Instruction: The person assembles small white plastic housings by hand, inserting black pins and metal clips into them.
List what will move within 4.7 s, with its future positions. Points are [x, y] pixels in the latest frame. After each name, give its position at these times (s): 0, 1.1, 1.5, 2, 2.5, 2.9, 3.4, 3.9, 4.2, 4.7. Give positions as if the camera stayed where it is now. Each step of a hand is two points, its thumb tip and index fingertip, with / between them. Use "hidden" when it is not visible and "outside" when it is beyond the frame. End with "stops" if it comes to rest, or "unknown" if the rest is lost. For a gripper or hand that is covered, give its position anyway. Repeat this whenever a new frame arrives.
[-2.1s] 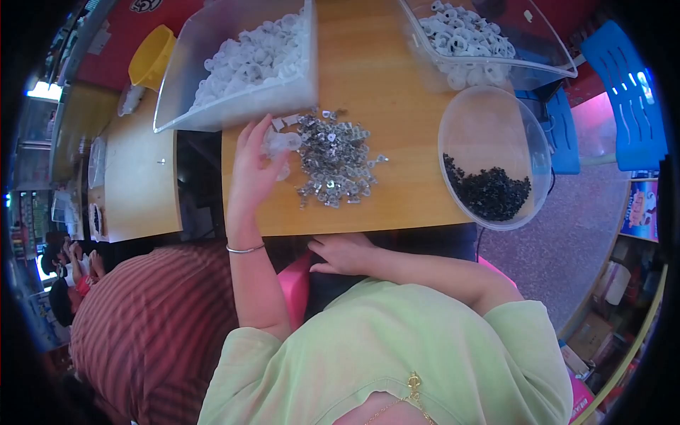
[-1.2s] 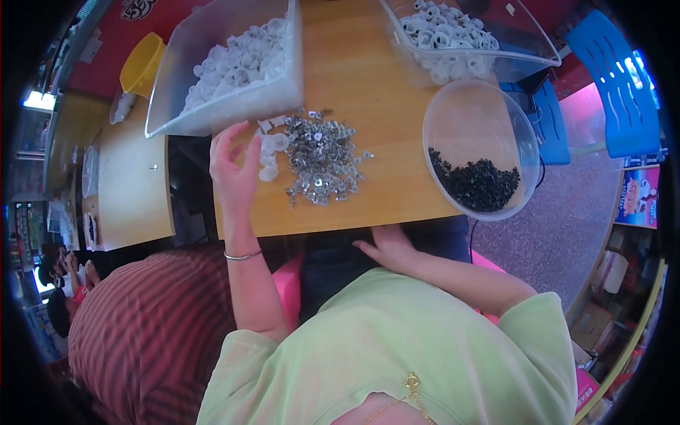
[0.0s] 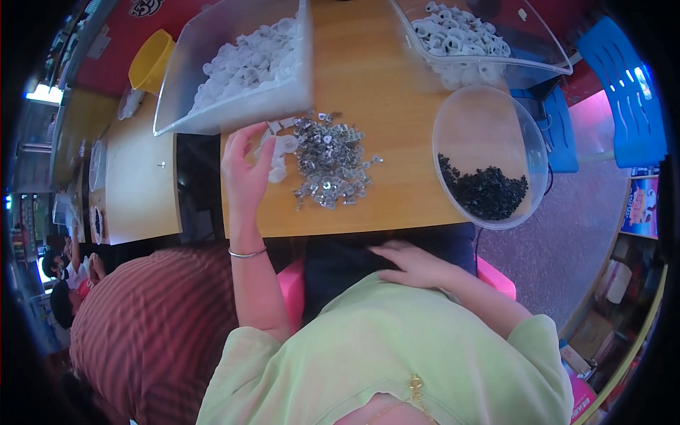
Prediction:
round white plastic housing: hidden hidden hidden [287, 152] [308, 147] [341, 170] [352, 184] [352, 185] [359, 189] [364, 193]
small metal clip: [377, 159] [377, 159] [377, 159] [377, 159] [381, 162] [387, 171] [385, 174] [383, 178] [403, 174] [407, 176]
left hand: [274, 138]/[266, 123] [292, 148]/[288, 138] [304, 149]/[301, 140] [295, 157]/[288, 150] [308, 155]/[301, 134] [341, 177]/[339, 151] [351, 192]/[352, 163] [349, 202]/[344, 169] [358, 205]/[353, 162] [366, 216]/[360, 173]
right hand: [384, 272]/[376, 246] [456, 177]/[454, 166] [467, 175]/[467, 169] [387, 167]/[379, 153] [393, 172]/[394, 165] [396, 173]/[392, 166] [385, 179]/[384, 171] [392, 180]/[392, 168] [413, 174]/[413, 164] [415, 180]/[414, 168]

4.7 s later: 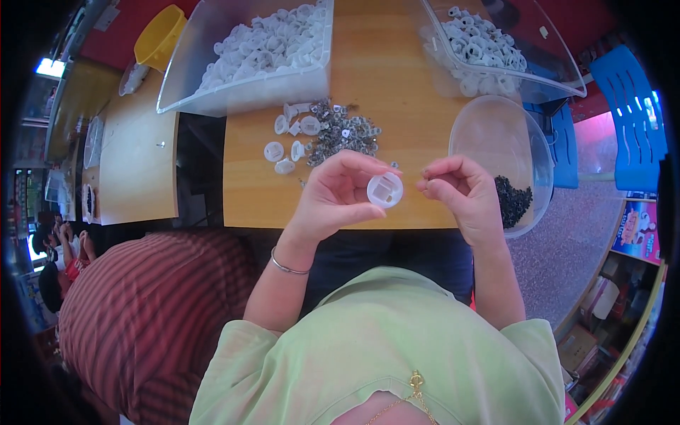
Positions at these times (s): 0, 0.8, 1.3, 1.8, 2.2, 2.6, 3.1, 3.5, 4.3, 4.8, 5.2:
round white plastic housing: [385, 190] [394, 185] [403, 187] [404, 188] [404, 183] [407, 187] [408, 185] [406, 185] [404, 184] stops
small metal clip: [425, 176] [440, 173] [408, 190] [408, 191] [405, 189] [410, 190] hidden hidden hidden [402, 186] [401, 182]
left hand: [384, 214]/[383, 169] [386, 198]/[386, 166] [400, 206]/[396, 172] [402, 211]/[397, 174] [407, 206]/[398, 176] [411, 205]/[404, 182] [412, 202]/[403, 176] [412, 201]/[400, 174] [408, 196]/[401, 179] [407, 201]/[390, 170] [401, 197]/[393, 163]
right hand: [434, 182]/[433, 169] [445, 180]/[447, 164] [418, 196]/[422, 188] [418, 197]/[423, 188] [416, 200]/[421, 187] [416, 198]/[424, 184] [415, 194]/[420, 182] [414, 192]/[419, 181] [407, 192]/[420, 182] [408, 189]/[406, 162] [415, 186]/[409, 159]

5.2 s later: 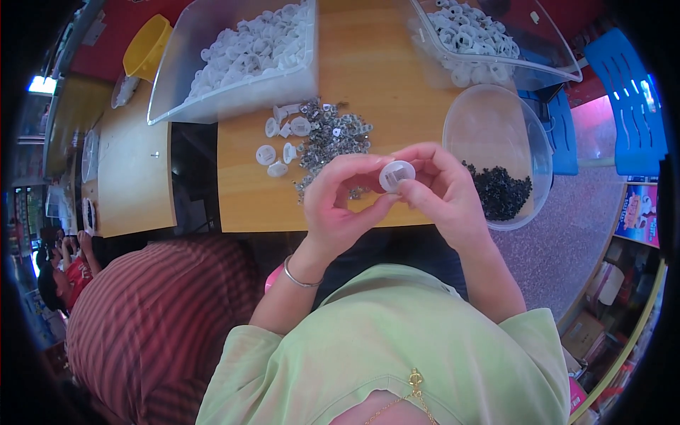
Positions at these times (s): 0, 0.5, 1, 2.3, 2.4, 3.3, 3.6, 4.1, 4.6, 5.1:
round white plastic housing: [396, 176] [394, 172] [396, 171] [406, 167] [405, 167] [401, 167] stops
small metal clip: [393, 180] [395, 175] [397, 173] [408, 168] [408, 168] [404, 169] [404, 168] [406, 168] [399, 168] [400, 168]
left hand: [395, 195]/[383, 161] [388, 179]/[383, 160] [387, 176]/[384, 166] [394, 180]/[392, 168] [394, 179]/[392, 167] [397, 178]/[389, 168] [399, 176]/[388, 170] [404, 179]/[392, 173] [396, 176]/[385, 170] [397, 176]/[386, 170]
right hand: [408, 183]/[400, 156] [405, 183]/[404, 156] [405, 180]/[403, 155] [410, 175]/[401, 148] [412, 176]/[402, 147] [415, 173]/[400, 143] [414, 172]/[401, 141] [415, 170]/[402, 141] [408, 174]/[397, 141] [407, 175]/[398, 142]

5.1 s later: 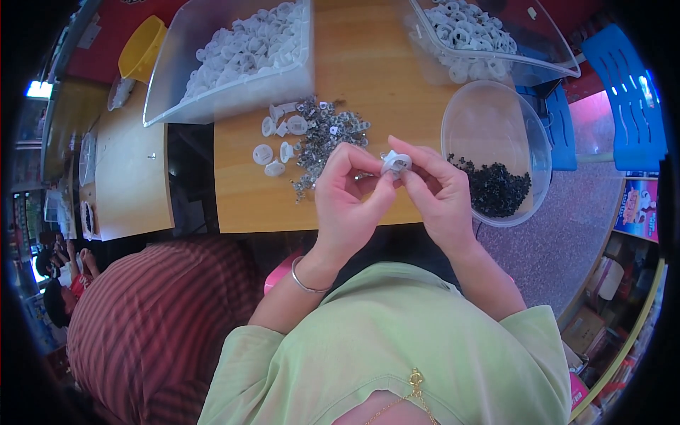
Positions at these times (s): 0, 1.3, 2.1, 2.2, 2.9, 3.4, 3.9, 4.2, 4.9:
round white plastic housing: [396, 164] [400, 164] [407, 174] [402, 173] [393, 178] [401, 178] [405, 181] [407, 179] [408, 189]
small metal clip: [398, 166] [401, 165] [402, 174] [402, 176] [394, 180] [400, 180] [405, 183] [407, 182] hidden
small black pin: hidden hidden hidden hidden hidden [453, 155] [447, 164] [447, 163] [412, 182]
left hand: [395, 174]/[385, 168] [391, 176]/[389, 168] [404, 186]/[399, 164] [403, 189]/[398, 164] [370, 160]/[391, 157] [384, 171]/[404, 153] [390, 176]/[407, 159] [393, 175]/[407, 157] [397, 186]/[413, 168]
right hand: [406, 173]/[396, 139] [408, 172]/[400, 142] [419, 175]/[404, 153] [429, 178]/[415, 159] [467, 160]/[468, 153] [463, 157]/[458, 147] [452, 164]/[447, 152] [453, 162]/[449, 153] [423, 183]/[429, 176]

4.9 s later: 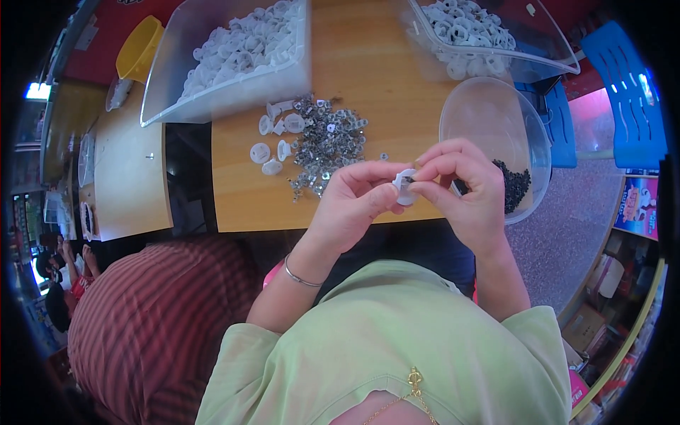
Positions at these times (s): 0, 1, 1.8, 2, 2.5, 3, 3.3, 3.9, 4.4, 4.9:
round white plastic housing: [405, 187] [409, 185] [411, 172] [408, 170] [411, 170] [411, 170] [411, 173] [402, 179] [409, 179] [412, 182]
left hand: [394, 184]/[410, 166] [399, 180]/[412, 170] [403, 186]/[400, 164] [405, 184]/[400, 165] [407, 188]/[405, 166] [403, 184]/[408, 164] [406, 187]/[407, 158] [396, 187]/[399, 159] [398, 186]/[403, 166] [401, 189]/[400, 182]
right hand: [420, 181]/[426, 173] [419, 177]/[422, 171] [418, 173]/[418, 151] [418, 174]/[416, 151] [421, 171]/[421, 149] [423, 171]/[425, 157] [418, 182]/[430, 171] [409, 191]/[416, 188] [418, 187]/[428, 182] [413, 189]/[428, 182]

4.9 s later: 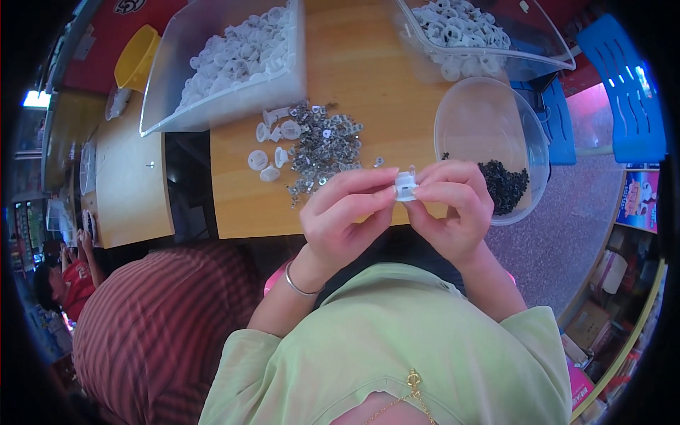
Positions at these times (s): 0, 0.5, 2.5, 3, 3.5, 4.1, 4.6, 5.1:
round white plastic housing: [405, 186] [414, 180] [500, 28] hidden hidden hidden hidden hidden
round white plastic housing: [290, 130] [290, 130] [290, 130] [290, 130] [290, 130] [289, 130] [304, 134] [336, 158]
right hand: [407, 193]/[420, 186] [417, 185]/[430, 178] [520, 43]/[524, 33] [503, 85]/[504, 70] [465, 169]/[463, 156] [474, 167]/[472, 163] [390, 170]/[384, 158] [387, 168]/[386, 160]

